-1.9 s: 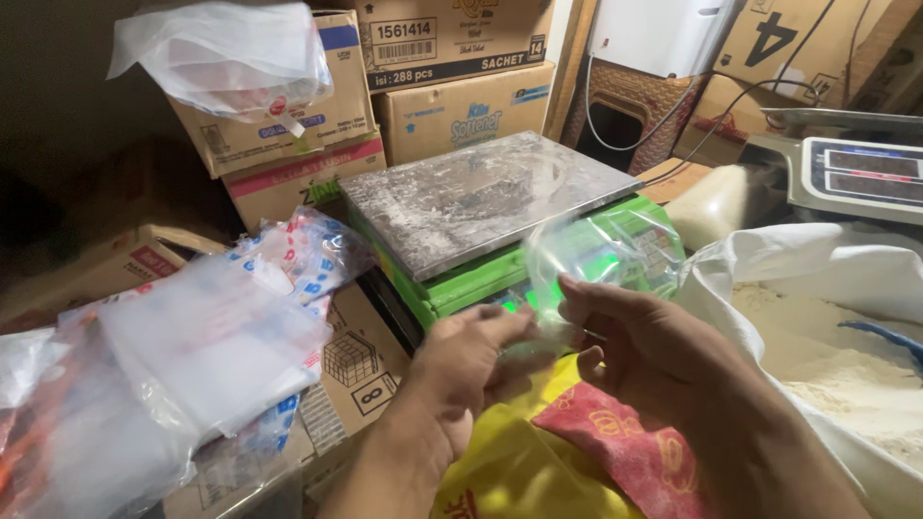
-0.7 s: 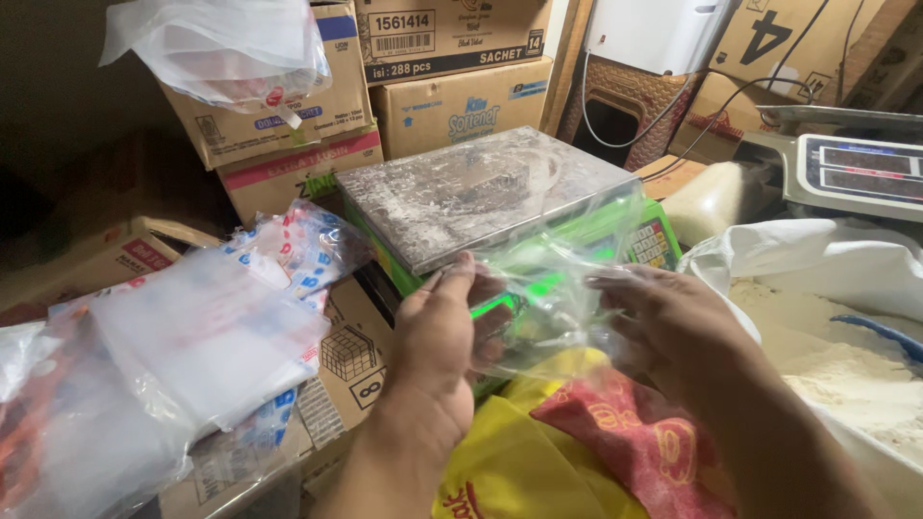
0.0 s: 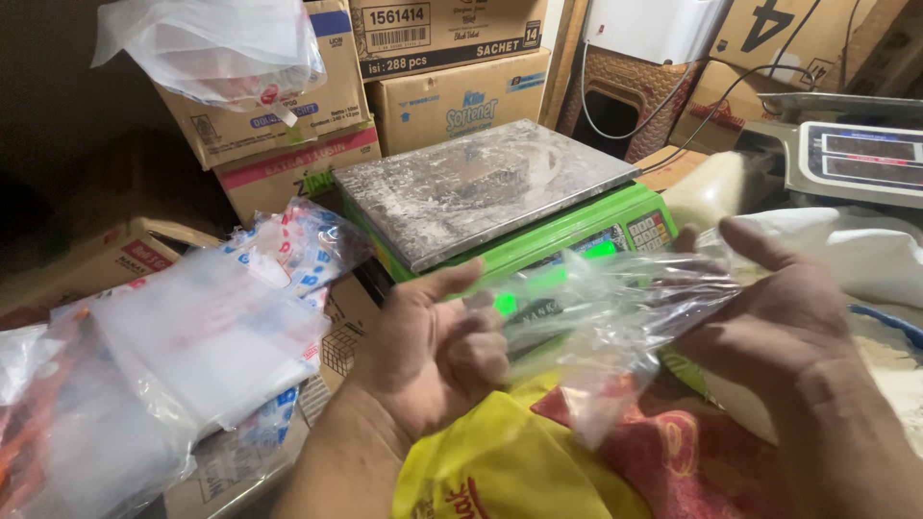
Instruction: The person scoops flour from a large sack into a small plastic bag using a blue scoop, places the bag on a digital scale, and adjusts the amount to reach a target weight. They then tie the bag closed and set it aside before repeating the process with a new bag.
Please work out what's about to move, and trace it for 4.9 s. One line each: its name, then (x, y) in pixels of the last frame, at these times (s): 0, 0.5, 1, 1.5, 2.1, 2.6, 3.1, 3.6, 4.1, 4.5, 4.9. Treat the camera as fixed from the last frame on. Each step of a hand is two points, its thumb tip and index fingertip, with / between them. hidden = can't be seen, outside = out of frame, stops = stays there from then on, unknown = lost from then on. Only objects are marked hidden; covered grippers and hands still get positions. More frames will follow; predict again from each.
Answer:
small clear plastic bag: (598, 317) (629, 370) (575, 303) (546, 267) (594, 259) (601, 251) (550, 219) (554, 246) (577, 275) (610, 287) (638, 289)
left hand: (474, 265)/(484, 294) (615, 325)/(523, 216) (541, 266)/(491, 225) (568, 296)/(541, 296) (538, 296)/(529, 307) (500, 278)/(490, 280) (522, 250)/(519, 230) (452, 247)/(449, 233) (521, 264)/(517, 223) (547, 254)/(589, 231) (585, 264)/(603, 238)
right hand: (731, 231)/(692, 240) (614, 262)/(604, 244) (590, 290)/(562, 291) (570, 300)/(584, 260) (605, 311)/(661, 214) (659, 255)/(700, 192) (559, 283)/(532, 225) (637, 291)/(624, 229) (614, 252)/(610, 235) (652, 319)/(613, 227) (771, 265)/(766, 256)

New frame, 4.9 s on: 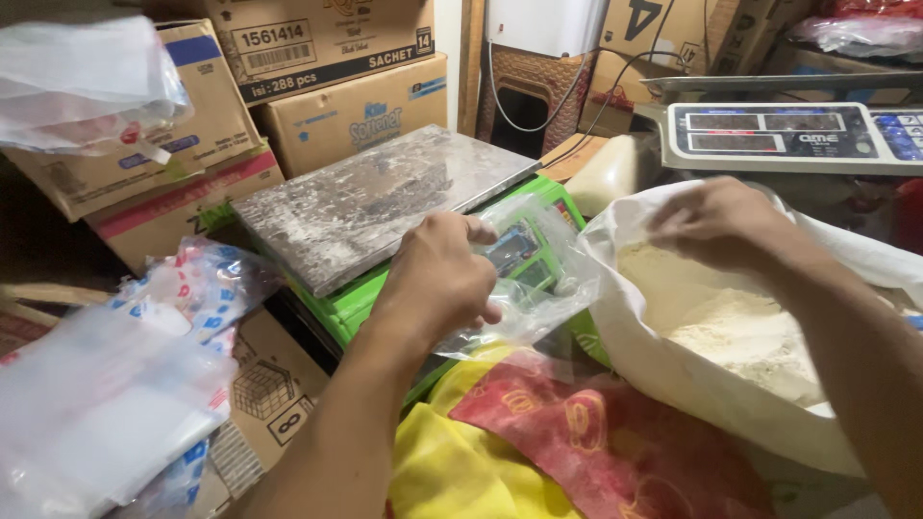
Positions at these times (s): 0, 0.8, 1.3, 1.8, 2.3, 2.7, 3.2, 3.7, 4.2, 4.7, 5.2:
small clear plastic bag: (526, 281) (553, 288) (545, 294) (551, 276) (546, 277) (544, 278) (499, 300) (508, 304) stops
blue plastic scoop: (914, 320) (777, 274) (656, 313) (689, 294) (766, 260) (671, 221) (516, 289) (598, 263) (753, 240) (724, 267) (658, 291)
left hand: (473, 265)/(492, 237) (506, 274)/(525, 254) (501, 296)/(520, 261) (505, 279)/(515, 224) (511, 283)/(511, 230) (505, 274)/(505, 227) (477, 287)/(464, 247) (475, 296)/(462, 255) (485, 309)/(477, 263) (490, 315)/(479, 265) (493, 311)/(481, 264)
right hand: (650, 239)/(647, 230) (815, 307)/(807, 299) (661, 308)/(666, 308) (696, 291)/(713, 316) (797, 255)/(800, 269) (694, 202)/(718, 231) (575, 288)/(546, 295) (622, 270)/(610, 258) (815, 234)/(801, 238) (761, 290)/(744, 281) (681, 302)/(668, 288)

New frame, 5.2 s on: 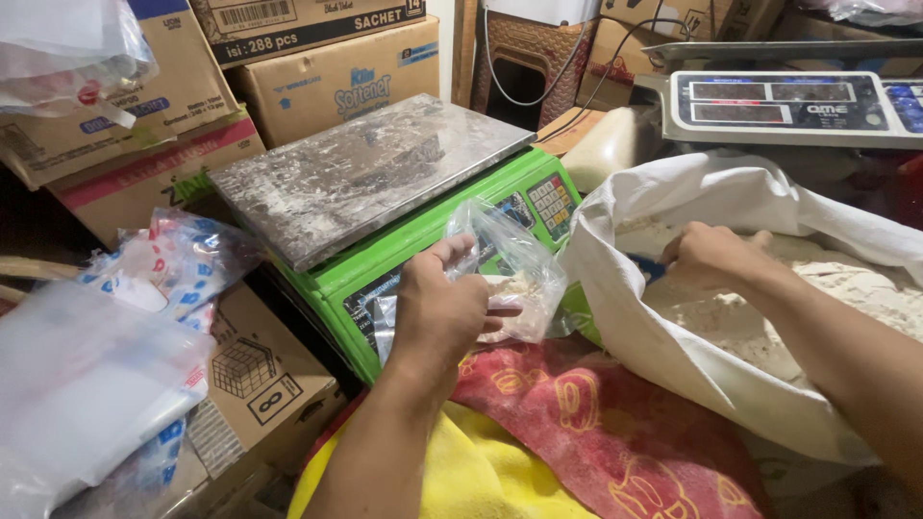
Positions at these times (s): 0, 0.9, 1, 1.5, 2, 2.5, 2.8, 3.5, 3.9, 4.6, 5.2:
small clear plastic bag: (502, 277) (505, 274) (504, 274) (504, 277) (500, 278) (500, 278) (501, 277) (511, 270) (512, 264) (486, 269) (480, 273)
blue plastic scoop: (652, 268) (667, 282) (669, 282) (670, 281) (671, 282) (681, 277) (683, 274) (764, 247) (798, 184) (551, 227) (524, 224)
left hand: (479, 287)/(468, 238) (472, 281)/(467, 238) (472, 282)/(469, 240) (475, 272)/(485, 237) (458, 289)/(474, 248) (489, 293)/(466, 247) (490, 288)/(464, 243) (502, 263)/(477, 205) (489, 240)/(484, 190) (471, 246)/(454, 189) (450, 246)/(437, 191)
right hand: (675, 280)/(662, 265) (683, 278)/(682, 285) (682, 277)/(681, 283) (686, 277)/(683, 282) (688, 278)/(684, 284) (689, 269)/(692, 276) (694, 267)/(692, 275) (779, 244)/(765, 248) (790, 176)/(775, 186) (572, 221)/(555, 221) (561, 227)/(530, 220)

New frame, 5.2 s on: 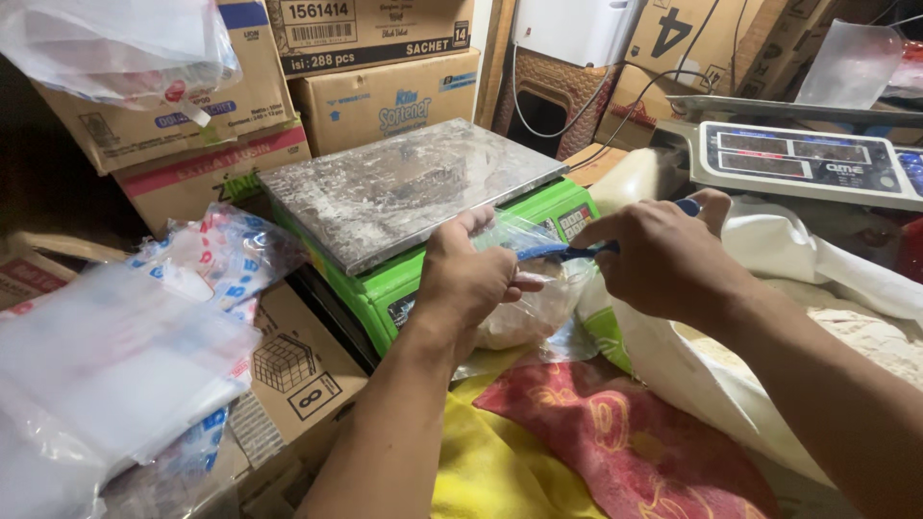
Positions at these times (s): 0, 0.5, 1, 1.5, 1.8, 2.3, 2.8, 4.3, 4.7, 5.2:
blue plastic scoop: (570, 251) (583, 220) (630, 207) (746, 201) (825, 281) (775, 271) (715, 268) (704, 319) (726, 316) (772, 316)
left hand: (504, 265)/(489, 212) (500, 260)/(486, 211) (486, 263)/(480, 218) (502, 274)/(492, 230) (500, 273)/(505, 226) (498, 272)/(505, 252) (508, 297)/(489, 254) (502, 298)/(487, 248) (501, 297)/(485, 244) (511, 295)/(492, 242)
right hand: (607, 257)/(575, 247) (630, 226)/(600, 222) (686, 208)/(675, 206) (788, 212)/(776, 212) (847, 292)/(837, 294) (800, 293)/(806, 289) (761, 281)/(756, 279) (724, 318)/(715, 312) (735, 315)/(741, 319) (778, 310)/(800, 316)

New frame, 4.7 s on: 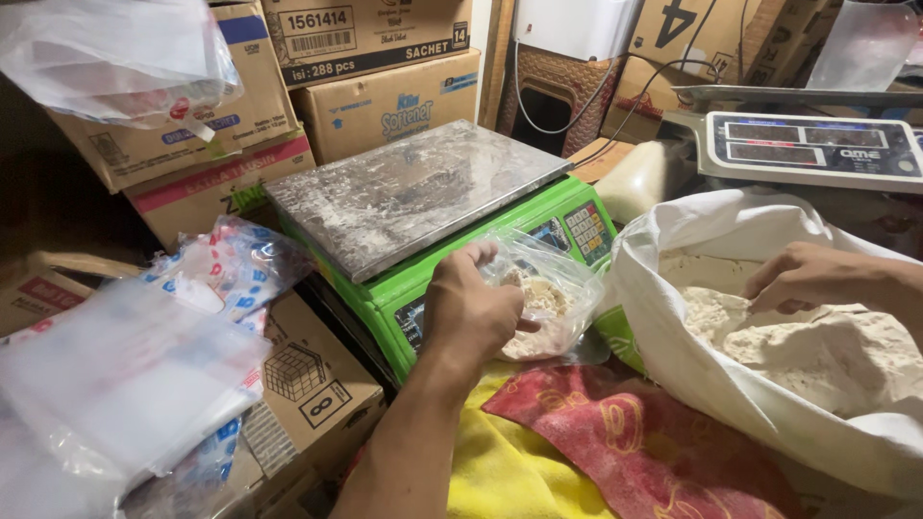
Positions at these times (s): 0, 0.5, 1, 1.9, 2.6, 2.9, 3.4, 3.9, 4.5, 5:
small clear plastic bag: (545, 298) (544, 303) (554, 302) (541, 299) (524, 301) (524, 297) (545, 300) (575, 298) (581, 296) (575, 291)
blue plastic scoop: (743, 310) (791, 308) (854, 254) (586, 252) (542, 266) (551, 251) (636, 213) (870, 299) (785, 339) (733, 340)
left hand: (508, 299)/(490, 246) (517, 297)/(497, 243) (537, 297)/(506, 233) (520, 289)/(493, 222) (505, 259)/(489, 201) (498, 256)/(479, 201) (516, 269)/(490, 206) (566, 265)/(543, 200) (565, 268)/(537, 203) (558, 272)/(533, 207)
right hand: (752, 309)/(758, 312) (798, 302)/(820, 307) (865, 265)/(844, 269) (603, 236)/(596, 243) (579, 262)/(564, 268) (591, 255)/(575, 259) (695, 217)/(684, 205) (908, 300)/(907, 297) (833, 345)/(848, 336) (743, 318)/(751, 311)

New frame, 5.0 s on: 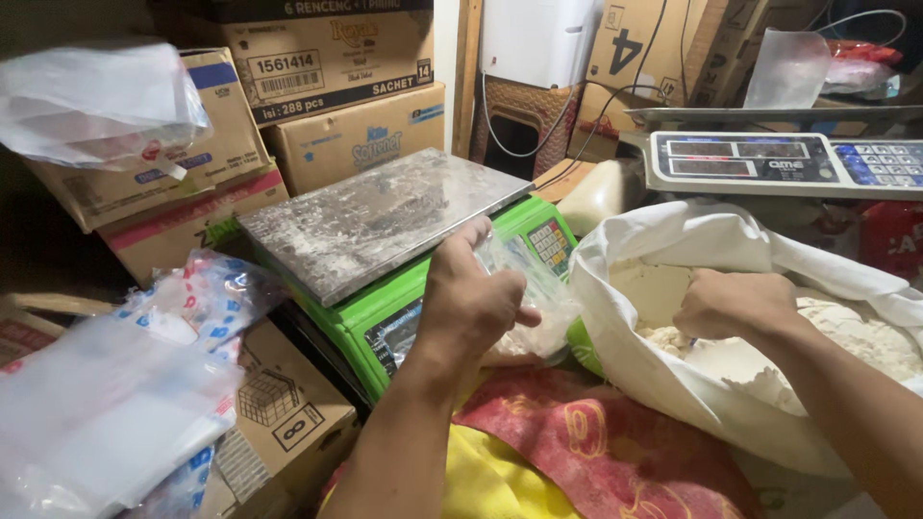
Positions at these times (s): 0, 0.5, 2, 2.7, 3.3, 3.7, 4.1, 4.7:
small clear plastic bag: (528, 300) (526, 305) (504, 314) (490, 312) (487, 315) (490, 315) (492, 317) (520, 309)
blue plastic scoop: (689, 340) (679, 330) (539, 270) (546, 239) (562, 256) (577, 252) (565, 215) (583, 225)
left hand: (508, 283)/(487, 225) (502, 288)/(481, 227) (478, 276)/(459, 227) (457, 264)/(444, 225) (453, 269)/(437, 227) (451, 262)/(430, 241) (445, 285)/(470, 280) (487, 297)/(485, 234)
right hand: (696, 319)/(704, 312) (697, 314)/(706, 324) (556, 271)/(550, 271) (580, 258)/(578, 245) (539, 281)/(559, 314) (540, 289)/(539, 294) (571, 291)/(547, 275) (582, 268)/(578, 275)

